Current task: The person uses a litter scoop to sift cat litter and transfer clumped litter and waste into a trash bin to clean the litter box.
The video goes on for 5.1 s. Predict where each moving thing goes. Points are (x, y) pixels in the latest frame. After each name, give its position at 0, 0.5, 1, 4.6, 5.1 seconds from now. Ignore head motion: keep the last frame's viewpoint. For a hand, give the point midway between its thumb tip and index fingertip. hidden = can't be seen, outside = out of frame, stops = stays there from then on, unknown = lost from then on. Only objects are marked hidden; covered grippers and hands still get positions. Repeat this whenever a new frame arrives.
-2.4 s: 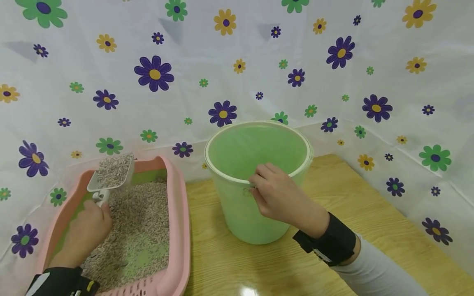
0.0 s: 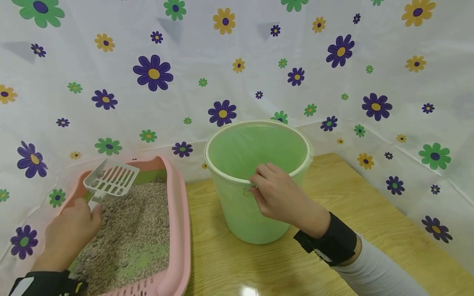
white slotted litter scoop: (110, 180) (126, 157) (247, 140) (85, 279) (85, 279)
pink and green litter box: (121, 233) (121, 233) (121, 233) (110, 245) (116, 244)
left hand: (94, 208) (111, 179) (213, 150) unknown
right hand: (244, 185) (243, 185) (243, 186) (161, 227) (165, 233)

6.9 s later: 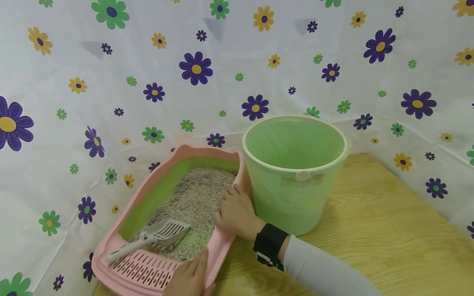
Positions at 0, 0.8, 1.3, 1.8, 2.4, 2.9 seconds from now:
pink and green litter box: (178, 222) (199, 213) (197, 212) (199, 211) (208, 206) (216, 207)
left hand: (207, 260) (185, 253) unknown
right hand: (216, 207) (217, 213) (242, 198) (253, 204) (253, 218) (254, 225)

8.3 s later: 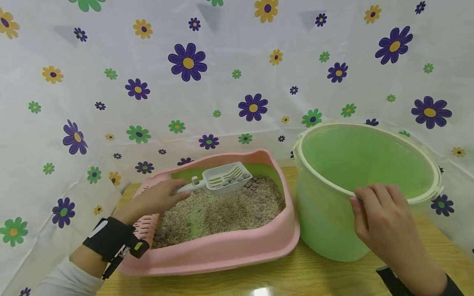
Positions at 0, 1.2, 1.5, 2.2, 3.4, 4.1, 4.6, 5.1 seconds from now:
white slotted litter scoop: (223, 178) (220, 179) (244, 142) (345, 134) (220, 190) (241, 189) (223, 161) (215, 163)
light green plastic bucket: (356, 191) (358, 193) (359, 194) (359, 191) (354, 186) stops
left hand: (187, 189) (182, 189) (201, 155) (292, 129) (196, 186) (209, 189) (192, 172) (182, 170)

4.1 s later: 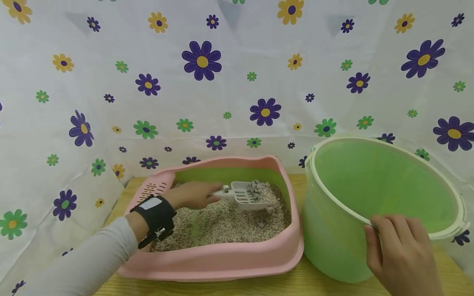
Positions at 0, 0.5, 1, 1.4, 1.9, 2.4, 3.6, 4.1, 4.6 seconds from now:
white slotted litter scoop: (248, 195) (232, 166) (223, 167) (226, 181) (233, 190) (219, 175) (371, 168) (245, 143) (245, 177)
light green plastic bucket: (372, 208) (372, 210) (374, 210) (374, 211) (374, 211) (374, 211) (384, 230) (384, 227) (381, 221)
left hand: (215, 193) (199, 176) (189, 172) (191, 186) (195, 191) (187, 175) (323, 148) (205, 156) unknown

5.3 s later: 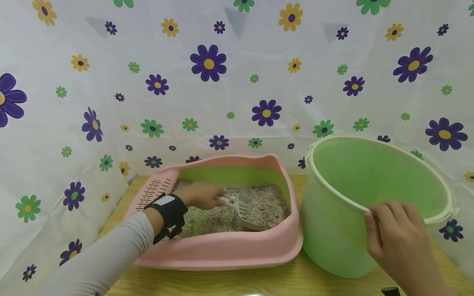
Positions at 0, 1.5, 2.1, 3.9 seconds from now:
white slotted litter scoop: (247, 210) (223, 158) (234, 173) (357, 168)
left hand: (217, 202) (185, 163) (196, 181) (314, 157)

